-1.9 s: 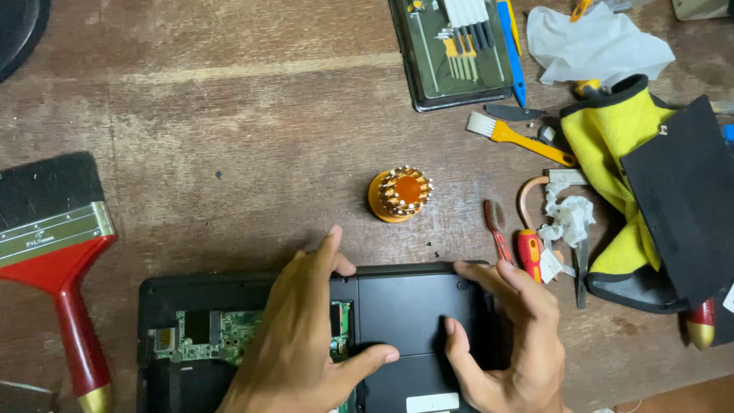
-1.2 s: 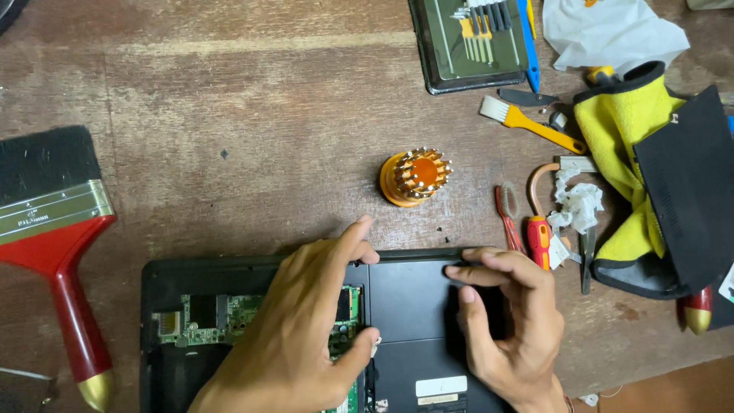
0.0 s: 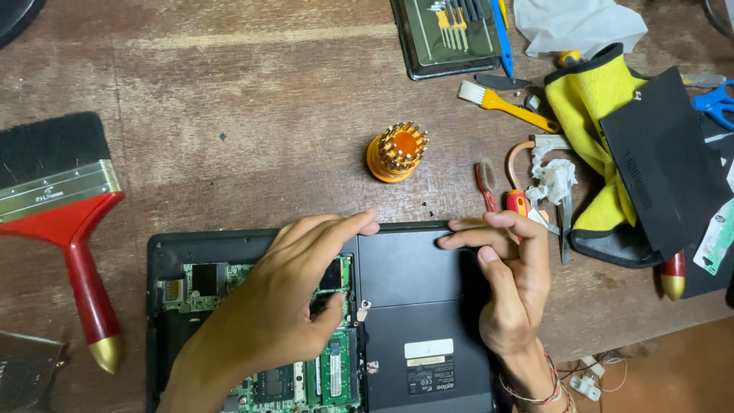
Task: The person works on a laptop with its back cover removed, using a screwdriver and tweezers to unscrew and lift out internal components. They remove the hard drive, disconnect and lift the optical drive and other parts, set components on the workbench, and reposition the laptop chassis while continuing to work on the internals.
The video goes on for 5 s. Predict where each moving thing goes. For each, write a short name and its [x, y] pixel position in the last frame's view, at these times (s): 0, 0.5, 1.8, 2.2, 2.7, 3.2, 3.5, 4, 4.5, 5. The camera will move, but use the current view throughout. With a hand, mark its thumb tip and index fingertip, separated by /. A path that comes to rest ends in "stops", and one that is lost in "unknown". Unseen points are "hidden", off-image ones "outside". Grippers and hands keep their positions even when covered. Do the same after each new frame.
dark metal tweezers: [564, 229] [564, 229] [564, 229] [564, 229] [564, 229] [569, 241] [570, 258] [560, 277] [520, 280] [511, 269]
left hand: [331, 297]/[376, 217] [342, 294]/[377, 217] [447, 267]/[480, 260] [468, 259]/[483, 265] [505, 278]/[534, 256] [552, 243]/[599, 201] [570, 217]/[605, 186] [553, 274]/[556, 266] [454, 265]/[480, 247] [473, 286]/[487, 244]
right hand: [489, 252]/[491, 225] [492, 253]/[494, 224] [568, 301]/[594, 284] [565, 300]/[592, 283] [583, 250]/[596, 237] [584, 262]/[600, 243] [600, 293]/[602, 265] [581, 287]/[563, 265] [542, 286]/[539, 273] [533, 269]/[523, 262]

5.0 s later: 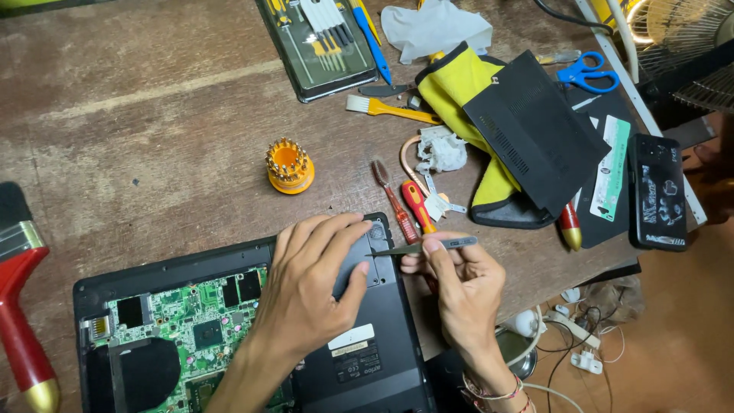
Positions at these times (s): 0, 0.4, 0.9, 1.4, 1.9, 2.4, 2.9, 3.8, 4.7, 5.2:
dark metal tweezers: [422, 248] [425, 246] [489, 280] [586, 258] [563, 236] [440, 305] [406, 312] [392, 312] [389, 313] [400, 299]
small black plastic drive cover: [351, 266] [354, 273] [348, 247] [490, 247] [473, 249] stops
left hand: [364, 265]/[371, 226] [383, 285]/[371, 225] [378, 276]/[345, 199] [470, 310]/[461, 247] [463, 296]/[469, 293] [282, 325]/[296, 302] [296, 365]/[223, 328] [242, 373]/[196, 312] [318, 339]/[279, 298] [337, 308]/[318, 262]
right hand: [431, 243]/[425, 239] [436, 242]/[429, 239] [498, 248]/[486, 262] [539, 241]/[569, 253] [543, 234]/[531, 239] [459, 290]/[437, 289] [441, 287]/[417, 300] [425, 288]/[404, 298] [427, 289]/[402, 298] [434, 291]/[407, 296]

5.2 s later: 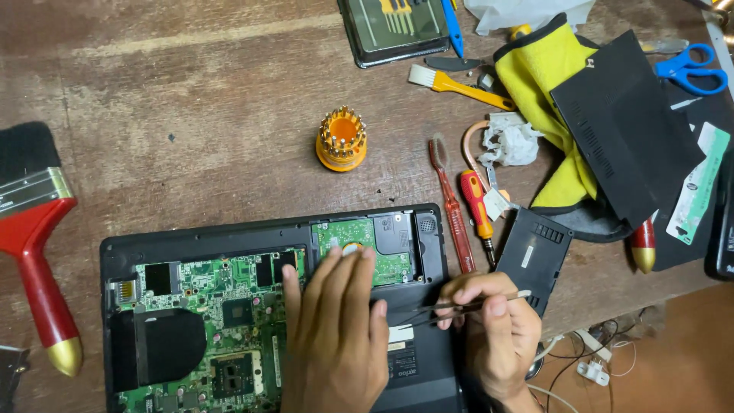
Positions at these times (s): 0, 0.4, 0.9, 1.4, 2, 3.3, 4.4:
dark metal tweezers: [461, 307] [468, 304] [460, 305] [461, 303] hidden [490, 267] [496, 266]
laptop hard drive with green circuit board: [369, 247] [369, 247] [401, 257] [403, 252] [389, 244] [397, 252] [442, 250]
left hand: [382, 304]/[369, 253] [386, 273]/[410, 221] [376, 260]/[401, 235] [400, 227]/[400, 211] [401, 282]/[411, 205] [402, 306]/[401, 220] [467, 276]/[483, 205]
right hand: [497, 302]/[459, 301] [501, 292]/[466, 300] [492, 289]/[460, 300] [493, 285]/[458, 298] [421, 256]/[459, 267] [447, 266]/[474, 277] [476, 268]/[485, 278]

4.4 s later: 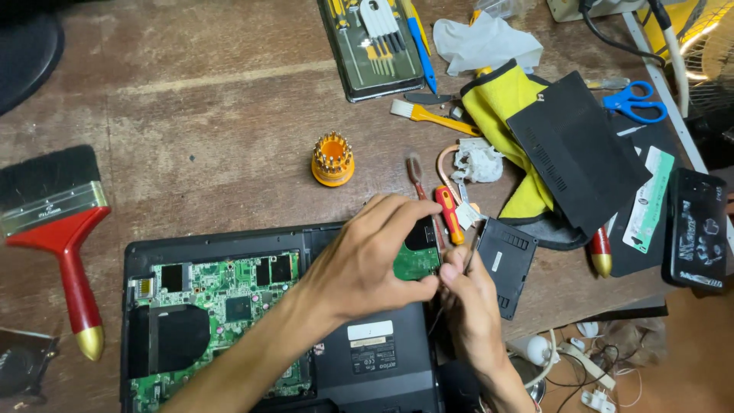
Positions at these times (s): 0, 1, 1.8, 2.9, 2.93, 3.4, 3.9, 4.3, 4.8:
dark metal tweezers: [464, 266] [466, 170] [468, 158] [496, 175] [496, 174] [502, 171] [449, 114] [438, 110] [463, 212]
laptop hard drive with green circuit board: [415, 250] [403, 165] [392, 163] [423, 189] [423, 188] [428, 183] [394, 140] [384, 141] [385, 142]
left hand: [433, 268]/[441, 208] [406, 225]/[377, 173] [399, 230]/[379, 171] [422, 162]/[400, 128] [422, 161]/[403, 131] [410, 164]/[398, 168] [367, 214]/[373, 202] [379, 197]/[374, 203] [333, 270]/[338, 252]
right hand: [447, 268]/[456, 277] [425, 171]/[461, 171] [411, 174]/[458, 163] [446, 189]/[486, 182] [446, 189]/[486, 182] [452, 185]/[491, 177] [414, 128]/[447, 128] [402, 133]/[439, 123] [425, 206]/[456, 226]

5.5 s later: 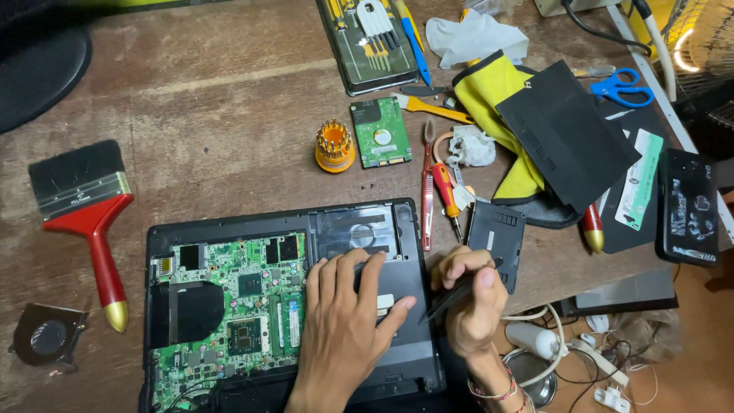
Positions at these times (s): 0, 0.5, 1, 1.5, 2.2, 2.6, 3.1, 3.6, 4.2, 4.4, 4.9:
dark metal tweezers: [452, 298] [459, 292] [441, 300] [401, 316] [401, 315] [403, 310] [389, 315] [317, 339] [221, 411] outside outside
left hand: [411, 298]/[381, 257] [421, 272]/[390, 259] [353, 287]/[337, 276] [247, 363]/[251, 347] [261, 385]/[267, 360] [265, 374]/[275, 344] outside/[102, 361] [77, 398]/[128, 345] outside/[63, 385] outside/[51, 387] outside/[14, 403]
right hand: [488, 272]/[453, 281] [484, 266]/[452, 274] [455, 266]/[435, 282] [412, 273]/[390, 290] [409, 267]/[389, 288] [410, 267]/[391, 287] [389, 269]/[379, 289] [325, 339]/[326, 327] outside/[216, 402] outside/[204, 409] outside

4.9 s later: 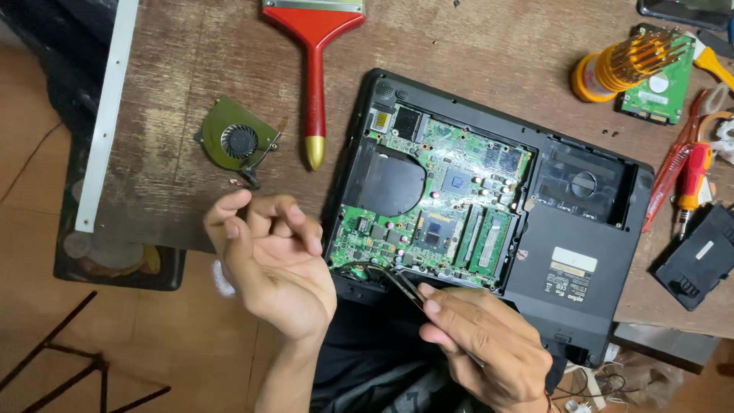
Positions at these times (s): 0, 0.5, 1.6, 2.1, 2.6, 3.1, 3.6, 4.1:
dark metal tweezers: [422, 305] [426, 299] [502, 216] [496, 210] [522, 229] [587, 242] [583, 273] [681, 314]
left hand: [235, 225]/[244, 204] [236, 215]/[261, 200] [362, 149]/[361, 116] [382, 157]/[384, 118] [388, 153]/[389, 113] [386, 161]/[374, 120] [347, 207]/[370, 172] [520, 263]/[542, 247]
right hand: [425, 328]/[427, 306] [431, 322]/[435, 303] [508, 230]/[521, 217] [505, 225]/[520, 219] [501, 224]/[527, 226] [582, 238]/[591, 233] [590, 277]/[595, 271] [705, 311]/[698, 312]

